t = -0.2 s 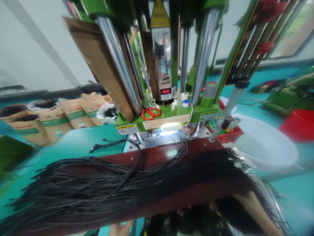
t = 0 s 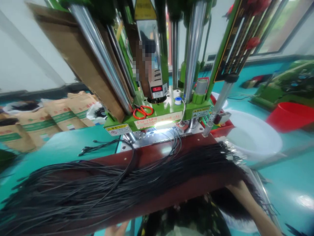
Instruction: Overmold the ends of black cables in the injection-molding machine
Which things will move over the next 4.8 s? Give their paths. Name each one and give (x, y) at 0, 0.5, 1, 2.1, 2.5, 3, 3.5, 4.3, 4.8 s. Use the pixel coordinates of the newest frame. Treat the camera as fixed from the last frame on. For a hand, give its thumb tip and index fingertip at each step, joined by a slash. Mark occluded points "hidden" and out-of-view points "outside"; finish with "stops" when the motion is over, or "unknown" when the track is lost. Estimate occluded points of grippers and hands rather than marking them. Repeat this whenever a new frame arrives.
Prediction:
bunch of black cables with metal plugs: hidden hidden hidden (201, 147) (203, 148) (201, 143) (200, 142) (216, 152) (219, 154)
left hand: (128, 211)/(124, 210) (128, 212)/(123, 208) (162, 231)/(164, 210) (195, 154)/(191, 155) (203, 156)/(194, 155) (196, 151)/(189, 152) (196, 151)/(190, 153) (203, 159)/(198, 158) (206, 156)/(201, 148)
right hand: (223, 179)/(224, 176) (222, 180)/(224, 175) (224, 180)/(222, 170) (246, 195)/(238, 181) (233, 187)/(224, 177) (208, 174)/(211, 170) (208, 175)/(204, 156) (248, 132)/(235, 130) (261, 148)/(248, 150)

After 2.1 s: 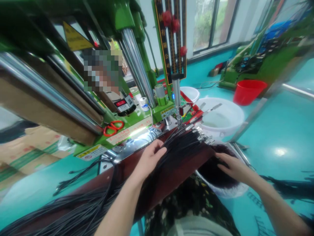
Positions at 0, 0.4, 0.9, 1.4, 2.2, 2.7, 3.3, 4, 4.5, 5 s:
bunch of black cables with metal plugs: (169, 139) (171, 140) (166, 136) (166, 135) (180, 139) (182, 140) (183, 135) (201, 134) (206, 132) (205, 156)
left hand: (165, 146)/(163, 149) (171, 146)/(165, 148) (164, 144)/(160, 147) (165, 144)/(162, 147) (173, 148)/(171, 149) (174, 145)/(171, 139) (176, 142)/(173, 145) (198, 131)/(197, 135) (204, 127)/(204, 134) (212, 153)/(213, 160)
right hand: (218, 164)/(211, 156) (200, 162)/(194, 157) (174, 159)/(177, 155) (175, 160)/(172, 146) (197, 114)/(190, 116) (207, 124)/(199, 129) (202, 122)/(199, 126) (202, 128)/(202, 129) (209, 126)/(204, 129) (196, 147)/(189, 151)

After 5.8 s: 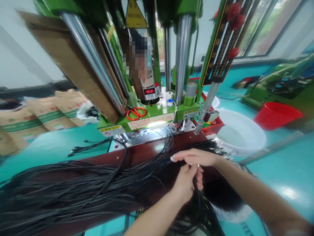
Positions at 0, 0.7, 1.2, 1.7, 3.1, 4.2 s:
bunch of black cables with metal plugs: (196, 180) (181, 169) (194, 169) (194, 170) hidden (189, 169)
metal connector jig bar: hidden (184, 142) (197, 149) (194, 148) (196, 146) (193, 149)
left hand: (196, 160)/(199, 168) (185, 155)/(185, 160) (203, 164)/(199, 166) (200, 162)/(198, 167) unknown
right hand: (183, 155)/(172, 154) (193, 148)/(194, 149) (204, 155)/(198, 156) (203, 158)/(197, 154) (207, 159)/(201, 152) (205, 161)/(199, 154)

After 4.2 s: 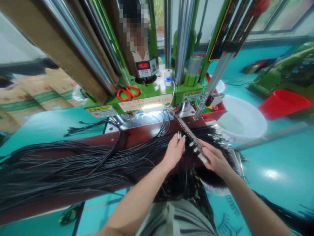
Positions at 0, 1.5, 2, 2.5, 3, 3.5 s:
bunch of black cables with metal plugs: (184, 154) (182, 156) (181, 158) (181, 160) (182, 163) (189, 154)
metal connector jig bar: (190, 134) (190, 137) (188, 138) (188, 138) (186, 140) (194, 133)
left hand: (185, 137)/(182, 142) (180, 134)/(178, 140) (179, 133)/(179, 142) (179, 131)/(173, 143) (178, 132)/(172, 144) (179, 150)/(178, 144)
right hand: (202, 147)/(196, 140) (201, 147)/(195, 140) (200, 149)/(194, 141) (201, 149)/(194, 142) (198, 153)/(192, 144) (210, 140)/(205, 135)

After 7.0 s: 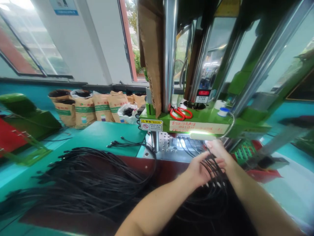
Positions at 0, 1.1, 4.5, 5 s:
bunch of black cables: (214, 173) (113, 142) (130, 143) (130, 143)
bunch of black cables with metal plugs: (196, 197) (196, 197) (192, 163) (192, 163)
metal connector jig bar: hidden (203, 178) (191, 141) (190, 139)
metal connector jig bar: (210, 149) (200, 162) hidden hidden
left hand: (208, 153)/(217, 156) (113, 134)/(113, 136) (178, 142)/(178, 138) (184, 140)/(181, 138)
right hand: (205, 135)/(203, 141) (219, 166)/(217, 164) (200, 141)/(198, 143) (197, 140)/(196, 138)

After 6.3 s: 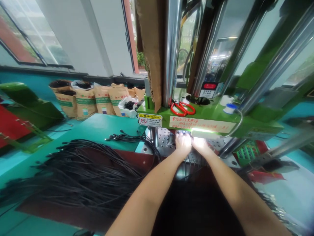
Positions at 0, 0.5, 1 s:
left hand: (189, 137)/(188, 139) (192, 139)/(190, 132) (189, 138)/(189, 132)

